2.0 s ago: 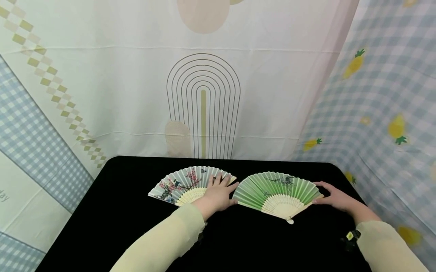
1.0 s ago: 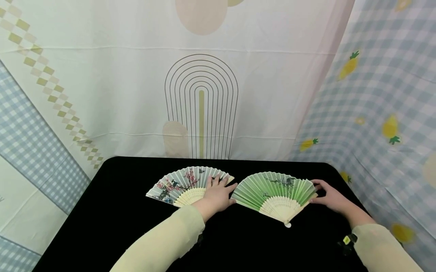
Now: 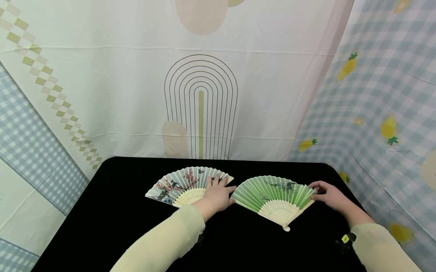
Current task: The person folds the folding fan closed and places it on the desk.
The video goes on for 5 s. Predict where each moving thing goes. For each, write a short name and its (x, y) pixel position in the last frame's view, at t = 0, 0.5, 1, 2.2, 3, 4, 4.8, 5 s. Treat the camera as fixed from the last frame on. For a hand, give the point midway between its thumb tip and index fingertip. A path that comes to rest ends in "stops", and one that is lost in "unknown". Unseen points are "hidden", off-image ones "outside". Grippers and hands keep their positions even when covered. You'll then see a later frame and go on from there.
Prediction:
green folding fan: (275, 199) (276, 199) (276, 199) (277, 199) (276, 196) (273, 195) (269, 192) (269, 192)
right hand: (310, 191) (313, 184) (312, 183) (313, 179) (311, 177) (308, 177) (306, 175) (307, 174)

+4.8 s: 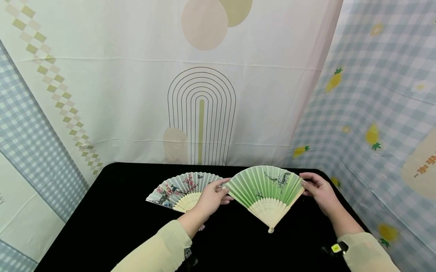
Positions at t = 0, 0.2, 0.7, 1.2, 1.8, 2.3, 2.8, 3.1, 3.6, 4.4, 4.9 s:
right hand: (301, 178) (301, 176) (300, 177) (299, 178) (300, 174) (299, 173) (297, 172) (295, 172) (294, 172) (290, 172) (289, 172)

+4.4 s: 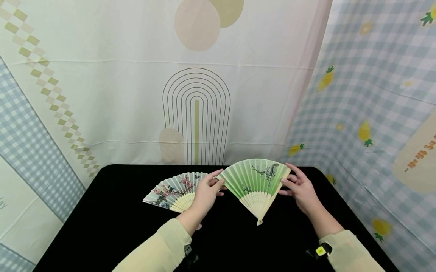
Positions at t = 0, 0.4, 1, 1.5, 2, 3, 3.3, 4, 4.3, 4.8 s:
right hand: (285, 170) (283, 170) (282, 171) (279, 171) (277, 172) (273, 173) (273, 173) (272, 172) (271, 173) (269, 176)

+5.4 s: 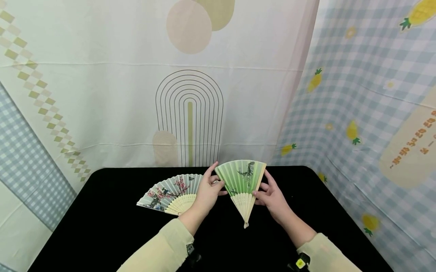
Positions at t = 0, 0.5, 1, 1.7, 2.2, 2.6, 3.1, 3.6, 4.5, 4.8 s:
green folding fan: (241, 188) (240, 184) (238, 186) (237, 188) (236, 189) (236, 189) (236, 191) (236, 191) (236, 195) (236, 196)
right hand: (260, 178) (256, 184) (250, 188) (247, 194) (245, 196) (244, 197) (242, 197) (242, 198) stops

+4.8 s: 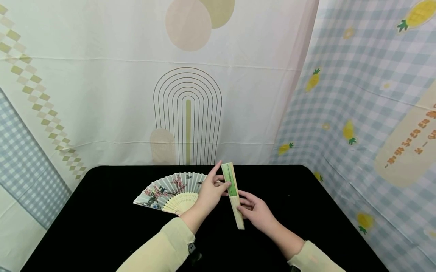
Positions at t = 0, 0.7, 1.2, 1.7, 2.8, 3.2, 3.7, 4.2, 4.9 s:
green folding fan: (234, 194) (235, 196) (238, 194) (237, 194) (242, 199) (241, 202) (241, 203) stops
left hand: (227, 171) (229, 175) (235, 180) (234, 180) (237, 183) (236, 188) (236, 191) (238, 202) (238, 205)
right hand: (238, 198) (239, 195) (242, 193) (242, 193) (246, 199) (246, 202) (245, 204) (245, 205) (246, 207)

